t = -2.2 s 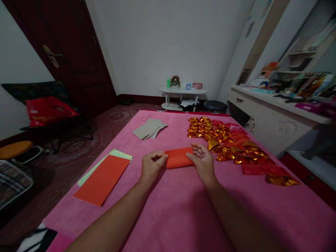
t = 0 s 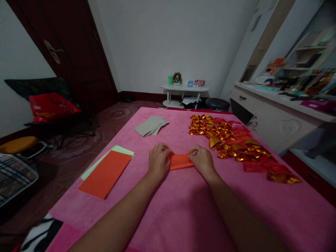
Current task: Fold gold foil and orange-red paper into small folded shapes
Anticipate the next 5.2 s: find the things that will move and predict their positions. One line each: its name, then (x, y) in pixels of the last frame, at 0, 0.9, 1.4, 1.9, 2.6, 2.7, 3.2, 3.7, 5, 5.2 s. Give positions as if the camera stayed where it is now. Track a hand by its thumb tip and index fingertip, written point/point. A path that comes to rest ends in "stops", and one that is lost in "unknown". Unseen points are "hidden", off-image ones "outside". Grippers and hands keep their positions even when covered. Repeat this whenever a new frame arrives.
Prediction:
orange-red paper sheet: (181, 161) (182, 162) (178, 163) (178, 161) (179, 158) (181, 152) (181, 150) (181, 149) (175, 139) (179, 140)
left hand: (169, 157)/(174, 155) (177, 161)/(175, 151) (177, 169)/(177, 158) (204, 203)/(191, 166) (180, 165)/(178, 166) (180, 158)/(179, 159) (179, 153)/(178, 154) (170, 148)/(170, 150) (170, 139)/(170, 139) (181, 146)/(180, 145)
right hand: (192, 156)/(190, 154) (149, 172)/(160, 147) (173, 181)/(182, 158) (187, 178)/(186, 160) (186, 164)/(181, 159) (186, 157)/(181, 154) (185, 152)/(184, 154) (193, 149)/(190, 151) (179, 152)/(180, 145) (185, 148)/(184, 150)

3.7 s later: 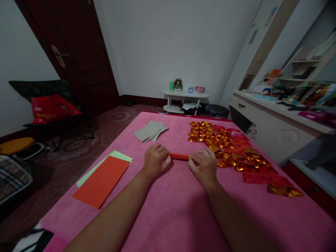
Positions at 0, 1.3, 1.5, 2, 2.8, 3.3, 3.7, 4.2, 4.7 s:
orange-red paper sheet: (180, 157) (174, 147) (178, 148) (177, 154) (178, 151) (179, 150) (179, 150) (178, 157) (176, 152)
left hand: (169, 156)/(169, 158) (170, 147)/(169, 147) (180, 155)/(179, 152) (167, 146)/(167, 150) (171, 150)/(169, 144) (170, 149)/(169, 142) (170, 151)/(169, 142) (172, 152)/(171, 152) (169, 150)/(167, 145)
right hand: (192, 157)/(189, 159) (178, 160)/(179, 153) (184, 156)/(183, 158) (188, 157)/(186, 157) (192, 156)/(189, 153) (193, 155)/(190, 152) (193, 155)/(190, 153) (195, 157)/(195, 147) (194, 167)/(184, 150)

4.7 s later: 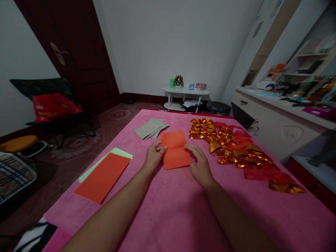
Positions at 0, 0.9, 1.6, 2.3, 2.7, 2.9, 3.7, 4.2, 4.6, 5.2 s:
left hand: (170, 147)/(168, 142) (162, 158)/(170, 155) (170, 153)/(163, 160) (169, 155)/(166, 157) (168, 154)/(166, 156) (168, 155)/(166, 157) (169, 162)/(170, 164) (169, 153)/(164, 160) (168, 153)/(165, 157) (168, 154)/(167, 154)
right hand: (194, 164)/(184, 147) (187, 159)/(182, 158) (189, 153)/(188, 159) (187, 154)/(188, 158) (187, 153)/(189, 158) (186, 153)/(188, 157) (190, 164)/(186, 163) (188, 157)/(190, 161) (190, 156)/(191, 159) (190, 157)/(190, 158)

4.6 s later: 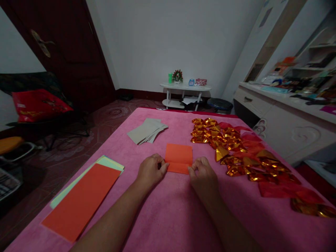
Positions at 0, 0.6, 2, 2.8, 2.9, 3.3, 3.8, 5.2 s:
orange-red paper sheet: (179, 158) (178, 160) (179, 162) (179, 157) (179, 156) (181, 163) (182, 156) (179, 146)
left hand: (167, 164)/(163, 168) (167, 164)/(165, 164) (168, 177)/(169, 176) (174, 169)/(166, 150) (173, 164)/(168, 157) (178, 167)/(176, 161) (175, 160)/(166, 167) (175, 158)/(172, 169)
right hand: (193, 167)/(194, 172) (193, 168)/(193, 169) (193, 175)/(192, 179) (187, 165)/(188, 166) (187, 164)/(188, 165) (185, 166)/(185, 159) (195, 160)/(195, 169) unknown

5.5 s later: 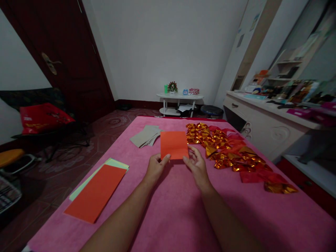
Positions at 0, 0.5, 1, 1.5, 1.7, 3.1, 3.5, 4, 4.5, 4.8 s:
orange-red paper sheet: (174, 145) (178, 147) (181, 148) (177, 157) (177, 158) (180, 163) (175, 169) stops
left hand: (171, 155)/(168, 163) (165, 152)/(165, 163) (168, 156)/(167, 143) (168, 156)/(170, 155) (168, 156)/(168, 156) (170, 154)/(170, 150) (176, 163)/(176, 156) stops
right hand: (185, 156)/(187, 147) (185, 157)/(184, 159) (188, 157)/(187, 159) (189, 155)/(186, 157) (194, 152)/(189, 151) (190, 155)/(189, 148) (179, 162)/(178, 155) (178, 165)/(178, 154) (179, 163)/(178, 154) (179, 162)/(178, 155)

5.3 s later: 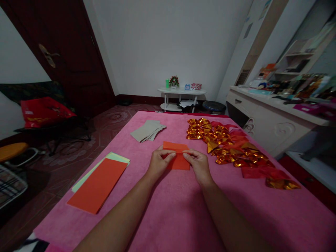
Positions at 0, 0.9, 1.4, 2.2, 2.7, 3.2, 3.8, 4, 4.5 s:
orange-red paper sheet: (177, 155) (179, 156) (179, 159) (183, 158) (185, 158) (187, 158) (187, 162) (187, 161) (184, 160)
left hand: (175, 153)/(177, 153) (174, 152)/(174, 151) (174, 153)/(175, 153) (175, 154)/(177, 155) (175, 154)/(177, 156) (177, 156)/(178, 158) (177, 156)/(177, 160) (177, 155)/(175, 156) (181, 156)/(182, 158)
right hand: (184, 154)/(183, 152) (187, 152)/(187, 151) (187, 152)/(187, 151) (191, 151)/(191, 150) (194, 150)/(195, 149) (196, 150)/(198, 149) (196, 150)/(199, 150) (196, 150)/(199, 151) (191, 151)/(196, 154)

